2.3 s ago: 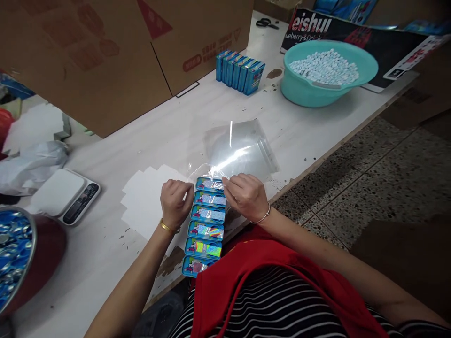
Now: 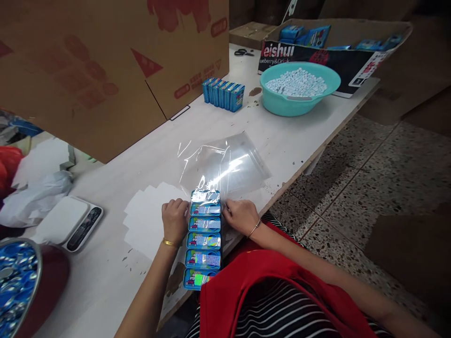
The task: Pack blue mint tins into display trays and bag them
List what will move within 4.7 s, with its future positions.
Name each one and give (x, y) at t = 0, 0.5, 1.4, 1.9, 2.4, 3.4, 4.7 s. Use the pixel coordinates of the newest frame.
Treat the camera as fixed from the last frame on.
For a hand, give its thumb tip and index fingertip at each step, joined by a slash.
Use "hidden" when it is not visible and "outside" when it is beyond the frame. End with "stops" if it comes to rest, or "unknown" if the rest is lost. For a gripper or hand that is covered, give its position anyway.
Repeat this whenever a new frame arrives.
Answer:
display tray filled with blue mint tins: (204, 238) (204, 238) (204, 238) (180, 222) (189, 235) (187, 204) (189, 208)
clear plastic bag: (205, 174) (204, 185) (200, 235) (183, 227) (190, 235) (187, 204) (189, 208)
left hand: (188, 205)/(189, 212) (182, 219)/(185, 222) (188, 282)/(190, 291) (176, 261)/(180, 274) (207, 274)/(193, 262) (193, 224)/(187, 213) (150, 202)/(148, 214)
right hand: (225, 207)/(227, 208) (220, 219)/(222, 219) (233, 269)/(235, 266) (216, 236)/(219, 235) (220, 262)/(209, 229) (235, 183)/(231, 173) (222, 190)/(226, 196)

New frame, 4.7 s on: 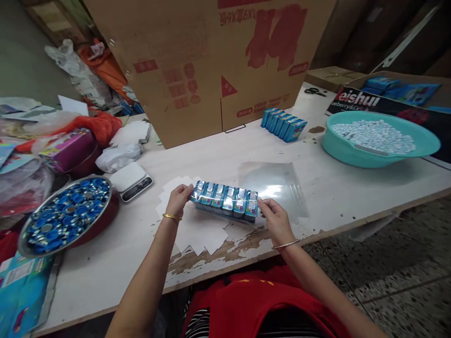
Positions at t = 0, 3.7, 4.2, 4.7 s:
display tray filled with blue mint tins: (225, 201) hidden outside outside
white and blue folding cardboard tray: (199, 225) (199, 225) (199, 225) (210, 239)
left hand: (196, 184)/(189, 193) outside (225, 277)/(223, 261) unknown
right hand: (259, 199)/(259, 207) outside (244, 277)/(229, 246) (245, 267)/(232, 240)

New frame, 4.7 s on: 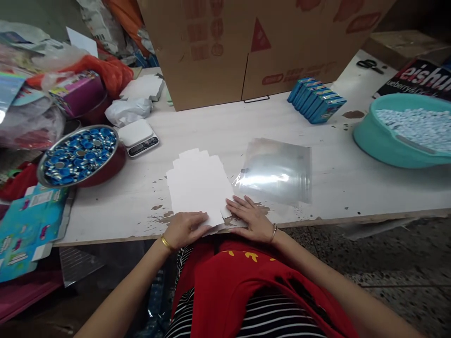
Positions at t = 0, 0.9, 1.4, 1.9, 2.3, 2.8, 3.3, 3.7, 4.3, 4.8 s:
white and blue folding cardboard tray: (200, 192) (199, 196) (201, 183) (203, 196) (204, 200) (206, 197) (204, 192) stops
right hand: (231, 231)/(224, 206) (226, 224)/(223, 203) (240, 222)/(248, 206) (239, 213)/(236, 218) (239, 214)/(238, 220) (238, 217)/(236, 219) (236, 232)/(225, 225) (232, 225)/(222, 218) (231, 228)/(216, 219) (224, 226)/(213, 218)

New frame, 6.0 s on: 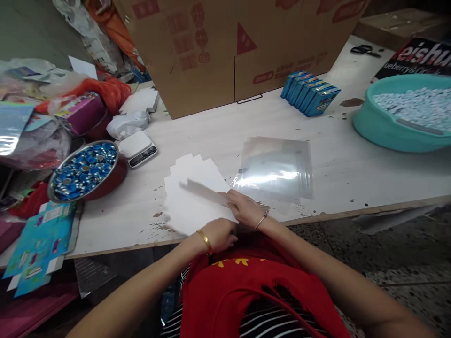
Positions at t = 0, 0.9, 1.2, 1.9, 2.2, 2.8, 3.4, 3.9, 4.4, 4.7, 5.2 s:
white and blue folding cardboard tray: (208, 202) (217, 218) (218, 219) (220, 220) (219, 214) (214, 206) (218, 208) (219, 207) (217, 200) (218, 206) (228, 201)
left hand: (233, 233)/(232, 233) (205, 202)/(205, 202) (204, 204)/(207, 203) (207, 203)/(210, 205) (205, 202)/(209, 197) (211, 210)/(209, 209) (212, 223)/(210, 221) (212, 222)/(206, 224) (228, 219)/(228, 219) (196, 205)/(212, 197) (218, 221)/(217, 224)
right hand: (230, 201)/(218, 190) (231, 202)/(230, 199) (233, 200)/(230, 201) (231, 199)/(228, 201) (232, 193)/(229, 195) (228, 219)/(222, 202) (239, 216)/(230, 211) (233, 219)/(230, 208) (240, 201)/(242, 203) (229, 225)/(218, 212) (236, 220)/(237, 221)

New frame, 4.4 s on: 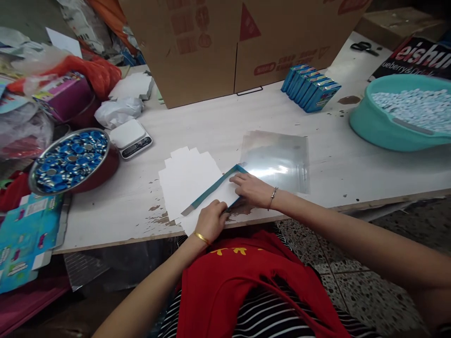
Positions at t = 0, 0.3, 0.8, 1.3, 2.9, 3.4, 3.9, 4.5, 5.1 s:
white and blue folding cardboard tray: (215, 195) (217, 202) (226, 196) (226, 194) (225, 167) (321, 139) (310, 137) (313, 136) (302, 136)
bunch of three blue mint tins: (320, 93) (320, 93) (320, 93) (320, 93) (320, 93) (320, 93) (318, 76) (340, 90) (331, 95)
left hand: (227, 215)/(227, 215) (195, 201)/(211, 193) (217, 217)/(216, 220) (228, 213)/(227, 217) unknown
right hand: (238, 197)/(240, 198) (228, 220)/(217, 208) (235, 216)/(236, 217) (251, 232)/(237, 213) (240, 184)/(244, 168) (337, 150)/(333, 146) (327, 143)/(329, 140) (331, 137)/(331, 133) (319, 140)/(319, 131)

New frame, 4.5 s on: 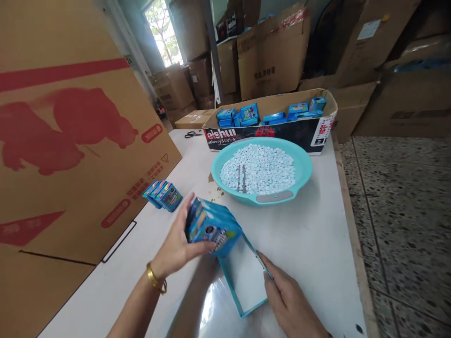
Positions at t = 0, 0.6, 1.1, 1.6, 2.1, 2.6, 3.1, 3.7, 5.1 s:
white and blue folding cardboard tray: (244, 270) (234, 279) (239, 274) (243, 269) (250, 288) (241, 278) (246, 297) stops
bunch of three blue mint tins: (162, 195) (162, 195) (168, 198) (188, 225) (228, 280) (229, 277) (233, 275) stops
clear plastic bag: (211, 310) (211, 310) (211, 310) (211, 310) (211, 310) (211, 310) (211, 310) (211, 310) outside
left hand: (211, 239)/(192, 193) (198, 204)/(177, 178) (176, 195)/(156, 179) unknown
right hand: (263, 274)/(254, 251) (256, 284)/(243, 262) unknown

